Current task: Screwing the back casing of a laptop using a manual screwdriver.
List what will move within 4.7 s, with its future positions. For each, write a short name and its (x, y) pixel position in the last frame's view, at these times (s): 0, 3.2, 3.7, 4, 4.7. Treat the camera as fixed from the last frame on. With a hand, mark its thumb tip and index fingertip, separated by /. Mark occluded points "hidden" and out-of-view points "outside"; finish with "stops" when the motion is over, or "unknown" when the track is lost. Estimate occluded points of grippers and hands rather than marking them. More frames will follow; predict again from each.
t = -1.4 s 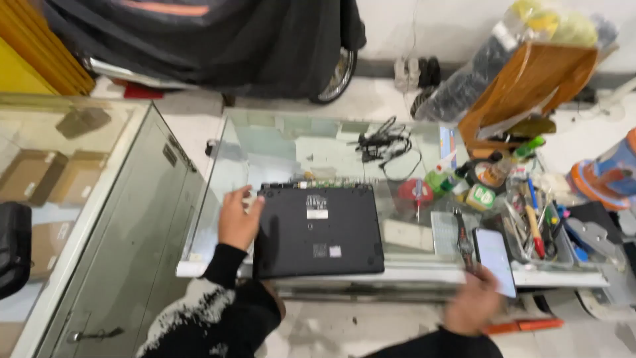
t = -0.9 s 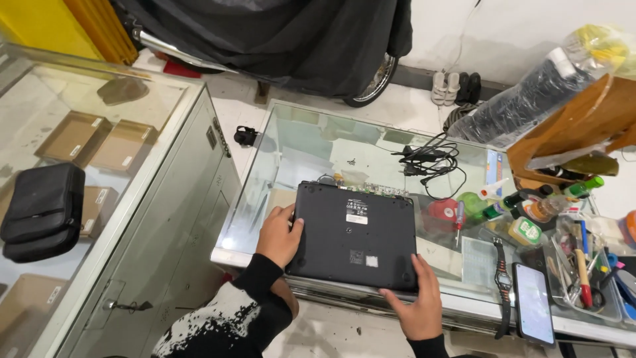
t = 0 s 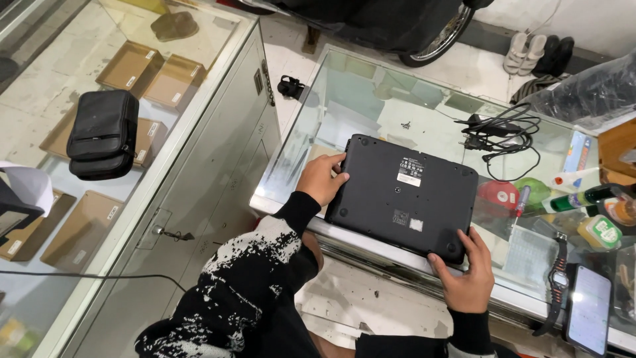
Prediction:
black laptop: (405, 197) (375, 187) (398, 200) stops
left hand: (346, 174)/(345, 153) (304, 174)/(313, 164) (333, 190)/(334, 169) (333, 191)/(334, 173) (340, 163)/(337, 151)
right hand: (434, 256)/(459, 233) (451, 257)/(461, 240) (348, 238)/(346, 220) (331, 231)/(327, 214) (355, 199)/(357, 177)

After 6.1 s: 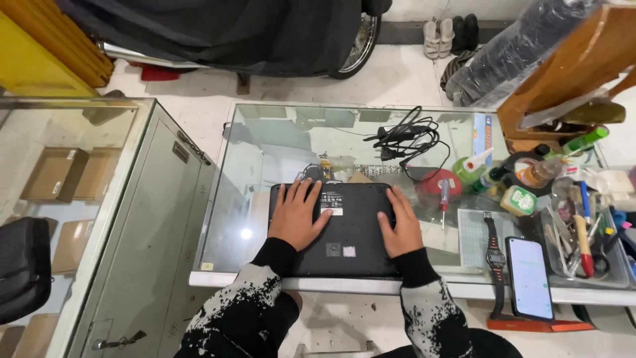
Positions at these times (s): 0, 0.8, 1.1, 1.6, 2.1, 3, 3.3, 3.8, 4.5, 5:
black laptop: (336, 230) (330, 237) (331, 239) (327, 241) (320, 226) (334, 233) stops
left hand: (330, 211)/(320, 183) (386, 223)/(380, 182) (387, 219)/(382, 179) (388, 227)/(383, 184) (391, 232)/(389, 187) (322, 216)/(312, 182) (316, 165)/(316, 155) (328, 153)/(327, 151) (349, 159)/(348, 160) (363, 181)/(360, 176)
right hand: (381, 214)/(387, 190) (400, 211)/(403, 195) (393, 191)/(393, 186) (396, 200)/(396, 189) (392, 247)/(395, 228) (396, 264)/(397, 238) (401, 265)/(402, 240) (404, 261)/(404, 237) (402, 258)/(405, 237) (442, 199)/(453, 187)

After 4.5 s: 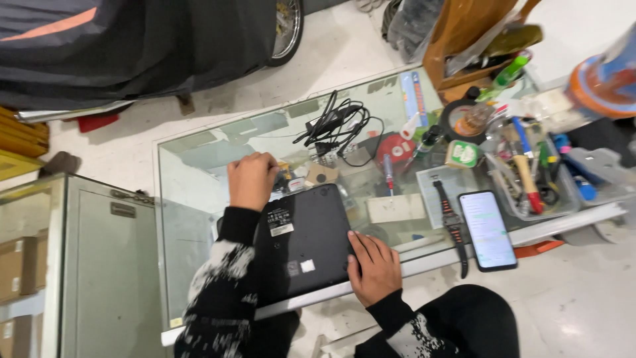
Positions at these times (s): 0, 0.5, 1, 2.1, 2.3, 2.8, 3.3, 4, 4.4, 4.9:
screwdriver with red and clear handle: (389, 175) (392, 163) (388, 200) (362, 205) (361, 190) (335, 181) (330, 182) (331, 179) (331, 179) (323, 179)
tiny screw: hidden (286, 200) (314, 227) (306, 229) (322, 203) (315, 200) hidden hidden hidden hidden
left hand: (275, 170)/(274, 171) (280, 200)/(278, 193) (317, 228)/(311, 216) (309, 235)/(307, 219) (296, 237)/(282, 200) (293, 247)/(283, 212) (294, 242)/(286, 209) (297, 243)/(289, 208) (298, 241)/(289, 207) (294, 237)/(285, 206)
right hand: (352, 256)/(350, 233) (389, 172)/(398, 156) (391, 202)/(399, 190) (358, 206)/(376, 196) (356, 189)/(373, 181) (327, 184)/(343, 178) (323, 190)/(336, 180) (329, 192)/(334, 178) (340, 185)/(326, 173) (332, 182)/(326, 177)

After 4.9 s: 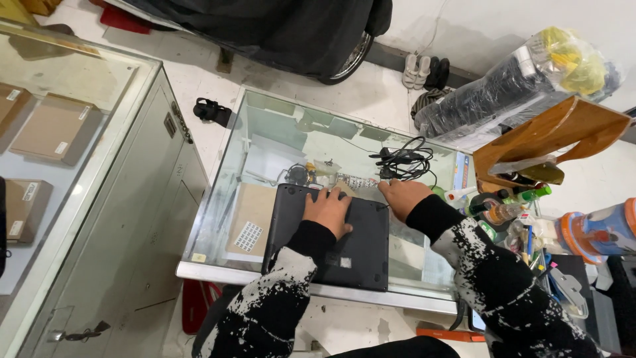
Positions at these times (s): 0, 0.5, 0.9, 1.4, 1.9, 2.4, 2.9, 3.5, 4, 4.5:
screwdriver with red and clear handle: (387, 194) (392, 194) (396, 195) (392, 195) (397, 208) (403, 223) (410, 239) (416, 269) (412, 267) (421, 266)
tiny screw: hidden hidden hidden hidden hidden hidden hidden hidden (374, 178) (374, 234)
left hand: (348, 228)/(349, 199) (390, 217)/(387, 191) (287, 211)/(284, 190) (197, 262)/(196, 205) (312, 153)/(310, 142) (325, 160)/(320, 154) (319, 154)/(318, 158) (312, 157)/(320, 156) (374, 170)/(376, 142) (373, 235)/(361, 185)
right hand: (396, 199)/(391, 193) (390, 185)/(386, 187) (402, 204)/(401, 196) (397, 206)/(397, 197) (393, 194)/(393, 201) (382, 204)/(377, 215) (413, 242)/(410, 243) (419, 272)/(419, 263) (419, 275)/(416, 263) (418, 271)/(423, 262)

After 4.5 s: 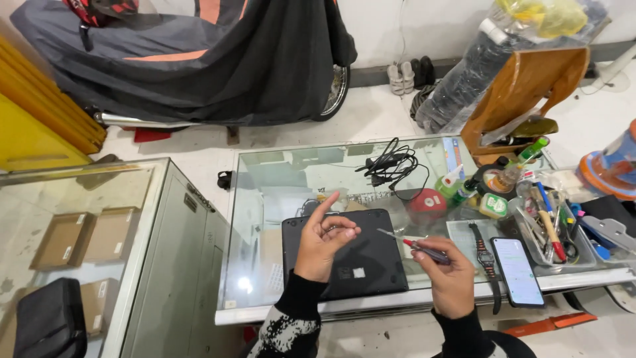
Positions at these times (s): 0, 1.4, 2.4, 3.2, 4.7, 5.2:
screwdriver with red and clear handle: (417, 248) (398, 237) (385, 199) hidden hidden hidden
tiny screw: (358, 231) (358, 224) (367, 206) hidden hidden hidden
left hand: (354, 231)/(337, 194) (355, 224)/(328, 180) (323, 244)/(327, 224) (330, 246)/(326, 221) (332, 232)/(326, 216) (317, 193)/(314, 182)
right hand: (417, 253)/(418, 244) (405, 239)/(402, 236) (384, 202)/(381, 196) (377, 189)/(373, 188) (374, 186)/(375, 187) (379, 197)/(367, 186)

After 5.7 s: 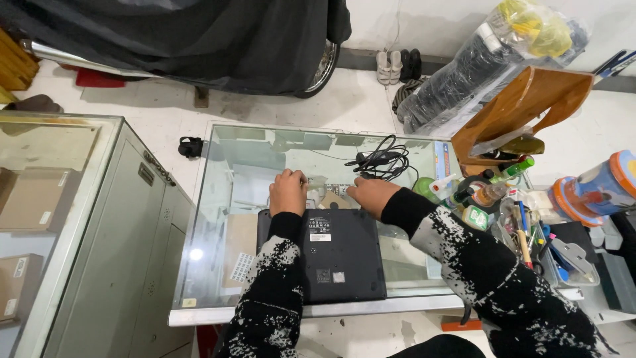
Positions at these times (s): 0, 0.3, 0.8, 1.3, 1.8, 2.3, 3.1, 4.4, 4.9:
screwdriver with red and clear handle: hidden hidden hidden hidden hidden (370, 223) (392, 248) (349, 210) (339, 206)
tiny screw: hidden hidden hidden (290, 164) (280, 197) (322, 220) (343, 232) (334, 215) hidden
left hand: (305, 186)/(304, 184) (307, 179)/(303, 182) (310, 182)/(305, 185) (284, 164)/(287, 167) (279, 198)/(279, 195) (322, 222)/(317, 210) (340, 232)/(341, 230) (313, 257)/(310, 217) (315, 257)/(311, 217)
right hand: (366, 207)/(359, 195) (349, 190)/(363, 192) (361, 196)/(351, 192) (373, 200)/(374, 203) (362, 200)/(360, 196) (370, 228)/(372, 214) (395, 253)/(394, 248) (350, 211)/(348, 208) (341, 208)/(340, 205)

